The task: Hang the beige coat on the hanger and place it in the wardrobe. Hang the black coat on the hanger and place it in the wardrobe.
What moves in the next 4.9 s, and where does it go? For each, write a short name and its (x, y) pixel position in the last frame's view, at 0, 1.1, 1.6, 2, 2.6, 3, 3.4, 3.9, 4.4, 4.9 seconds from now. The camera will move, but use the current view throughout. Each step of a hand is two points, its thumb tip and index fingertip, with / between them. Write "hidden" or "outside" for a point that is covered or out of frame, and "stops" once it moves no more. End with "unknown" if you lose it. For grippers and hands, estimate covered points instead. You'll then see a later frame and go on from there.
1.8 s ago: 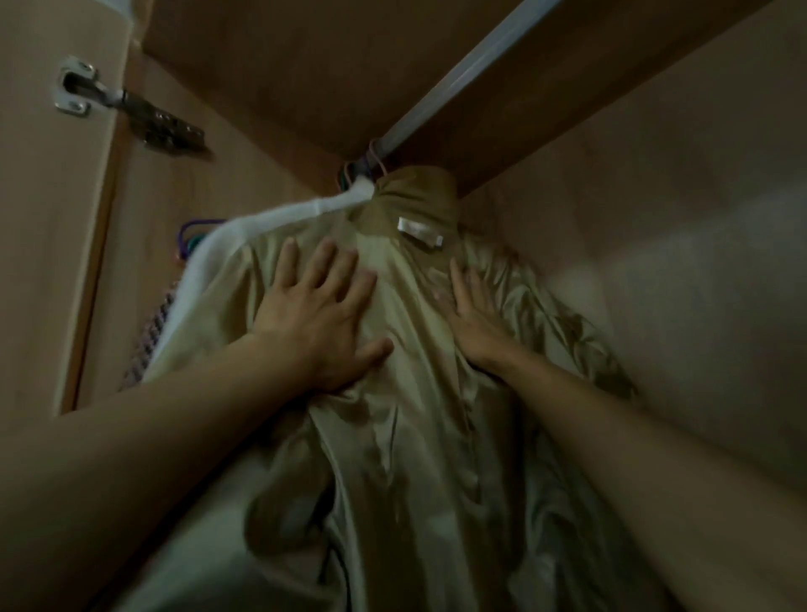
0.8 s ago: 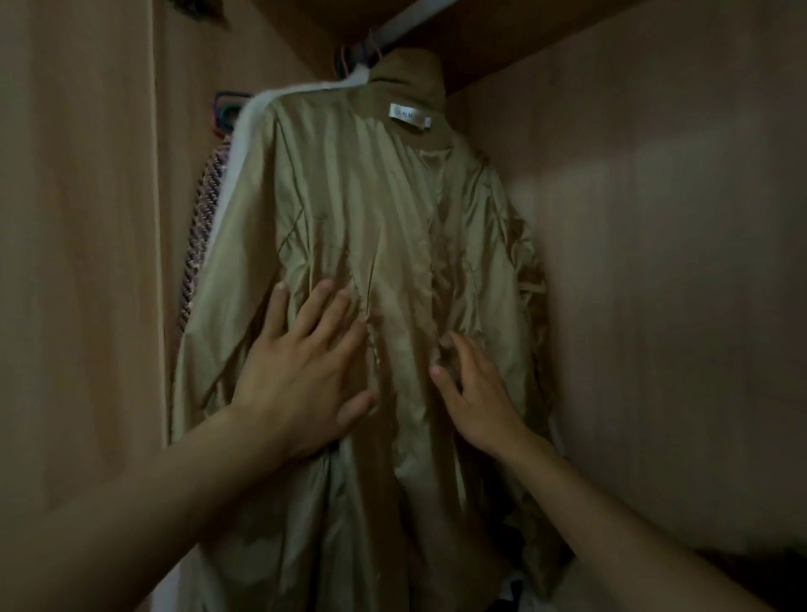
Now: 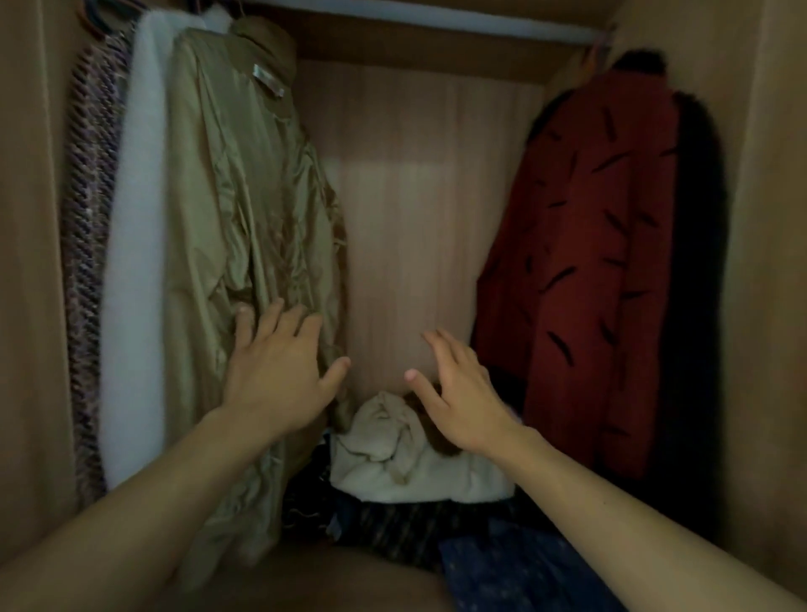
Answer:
left hand: (348, 354)/(316, 312) outside unknown
right hand: (410, 369)/(426, 329) outside unknown

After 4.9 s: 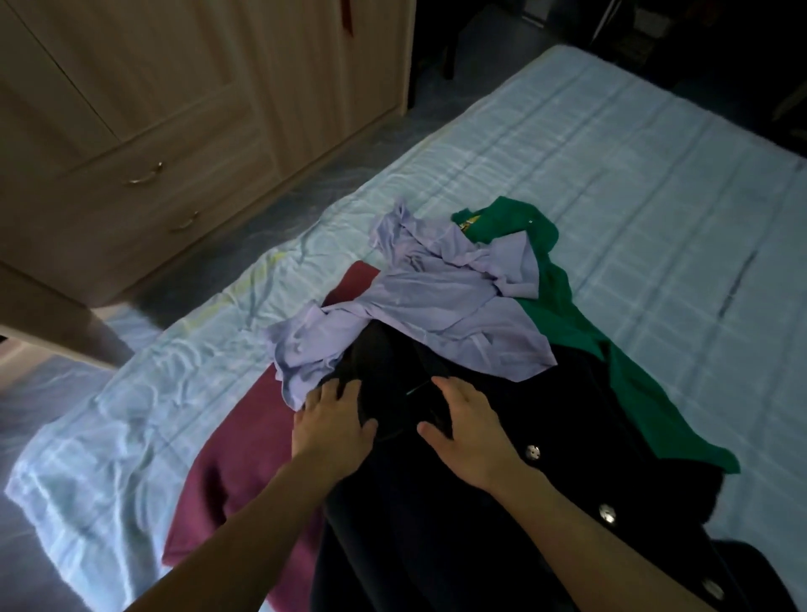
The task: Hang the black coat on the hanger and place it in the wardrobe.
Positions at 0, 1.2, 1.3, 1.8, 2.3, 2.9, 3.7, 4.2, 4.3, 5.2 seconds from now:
teal hanger: hidden hidden hidden hidden hidden hidden hidden (381, 336) (386, 344) (401, 349)
lavender shirt: (429, 300) (429, 300) (429, 300) (429, 300) (403, 325) (397, 311) (393, 303) stops
left hand: (375, 416)/(354, 373) (381, 461)/(375, 446) (380, 487)/(375, 470) (353, 545)/(356, 530) (340, 509)/(343, 496) (317, 468)/(326, 450) (320, 454)/(330, 437) (311, 448)/(327, 428) (308, 444)/(325, 426) (343, 405)/(353, 348)
right hand: (418, 423)/(436, 373) (423, 436)/(440, 387) (430, 441)/(447, 386) (411, 409)/(416, 358) (398, 324)/(400, 323) (365, 343)/(357, 323) (325, 357)/(344, 306) (384, 312)/(404, 286) (391, 332)/(399, 325) (411, 355)/(410, 350)

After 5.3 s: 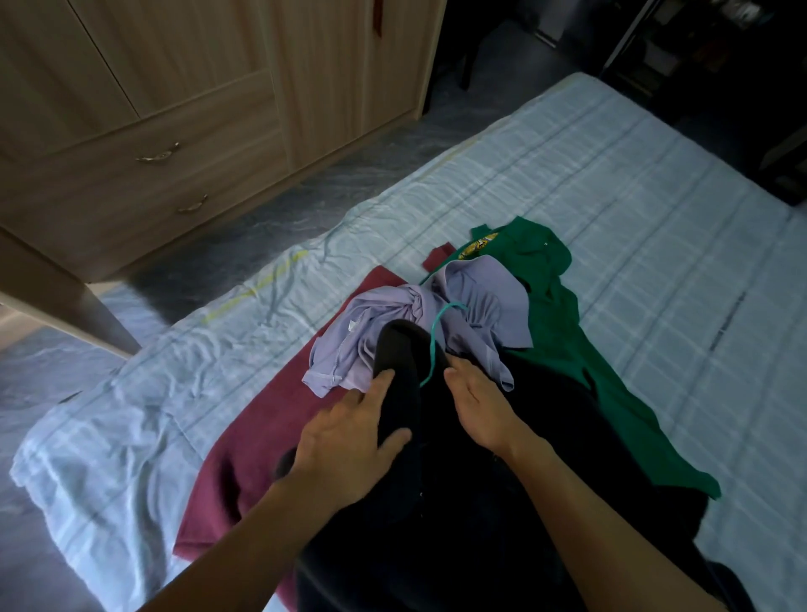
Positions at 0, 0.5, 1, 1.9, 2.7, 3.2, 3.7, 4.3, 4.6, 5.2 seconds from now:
teal hanger: (432, 362) (429, 367) (507, 436) hidden hidden hidden hidden hidden hidden hidden
left hand: (406, 416)/(391, 357) (380, 416)/(379, 366) (401, 514)/(410, 423) unknown
right hand: (447, 370)/(429, 359) (469, 389)/(448, 367) (561, 484)/(560, 447) unknown

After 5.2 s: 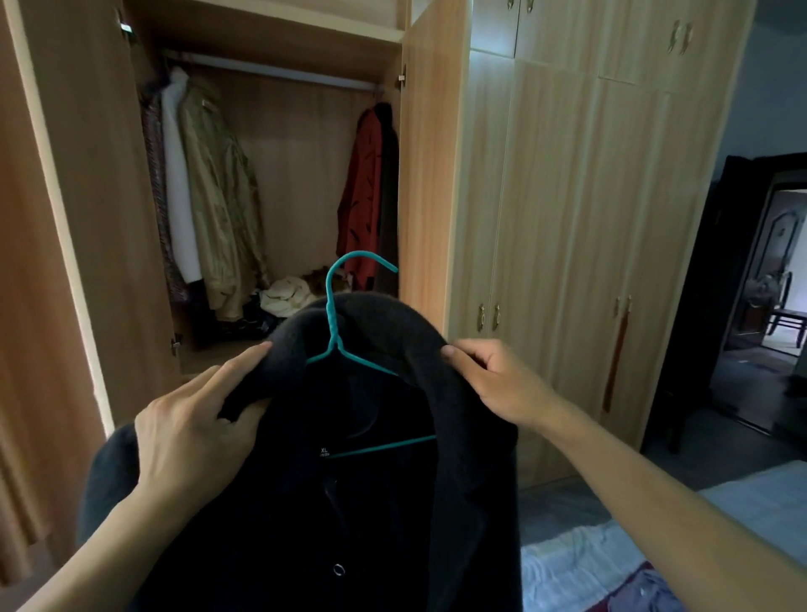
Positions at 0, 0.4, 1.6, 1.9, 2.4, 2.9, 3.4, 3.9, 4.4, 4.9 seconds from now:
teal hanger: (335, 343) (326, 321) (333, 327) (340, 326) (387, 330) (355, 351) (312, 334) (298, 311) (340, 249) (301, 198)
left hand: (260, 400)/(263, 339) (255, 379)/(249, 322) (269, 380)/(266, 327) (275, 386)/(274, 329) (312, 398)/(316, 340) (288, 414)/(283, 350) (274, 400)/(264, 337) (244, 375)/(272, 322) (290, 296)/(312, 260) (265, 233)/(277, 208)
right hand: (439, 343)/(428, 367) (475, 350)/(449, 363) (507, 394)/(502, 384) (519, 388)/(512, 380) (451, 375)/(446, 377) (431, 395)/(417, 385) (400, 398)/(391, 387) (355, 366)/(343, 320) (374, 295)/(360, 268) (331, 224)/(325, 209)

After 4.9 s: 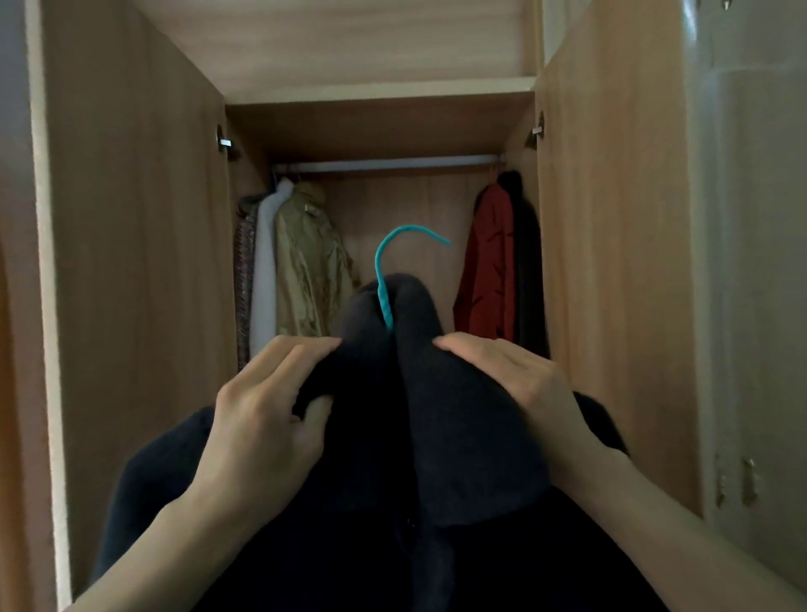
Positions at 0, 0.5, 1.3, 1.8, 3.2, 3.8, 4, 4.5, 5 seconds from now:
teal hanger: (388, 322) (364, 272) (371, 203) (345, 191) (308, 188) (333, 216) (337, 221) (335, 223) (328, 219)
left hand: (313, 400)/(337, 347) (322, 313)/(331, 286) (341, 223)/(351, 203) (322, 203)/(334, 188) (313, 227)/(310, 199) (320, 277)/(315, 238) (318, 279)/(316, 242) (311, 281)/(313, 245) (297, 286)/(306, 248)
right hand: (453, 376)/(440, 339) (403, 307)/(393, 283) (389, 225)/(384, 210) (365, 208)/(364, 191) (330, 238)/(335, 229) (321, 277)/(333, 262) (336, 276)/(345, 261) (305, 288)/(316, 264) (296, 290)/(306, 269)

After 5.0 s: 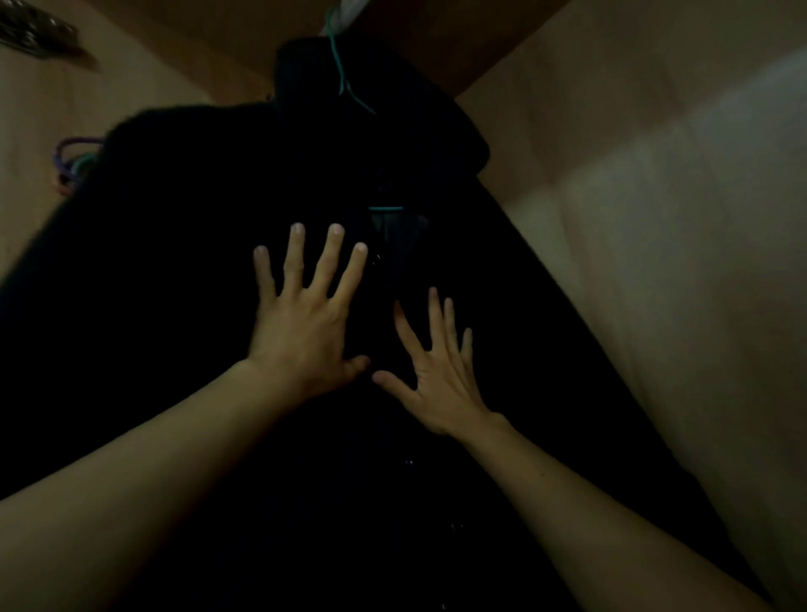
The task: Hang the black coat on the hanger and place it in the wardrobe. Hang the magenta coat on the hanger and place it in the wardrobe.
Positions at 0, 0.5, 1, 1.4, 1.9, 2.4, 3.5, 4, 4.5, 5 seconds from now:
teal hanger: (344, 86) (395, 182) (395, 182) (395, 182) (395, 182) hidden hidden hidden hidden hidden
left hand: (376, 357)/(354, 239) outside/(436, 484) outside/(393, 478) outside outside unknown
right hand: (373, 371)/(398, 304) (472, 519)/(523, 444) (459, 565)/(491, 488) outside outside unknown

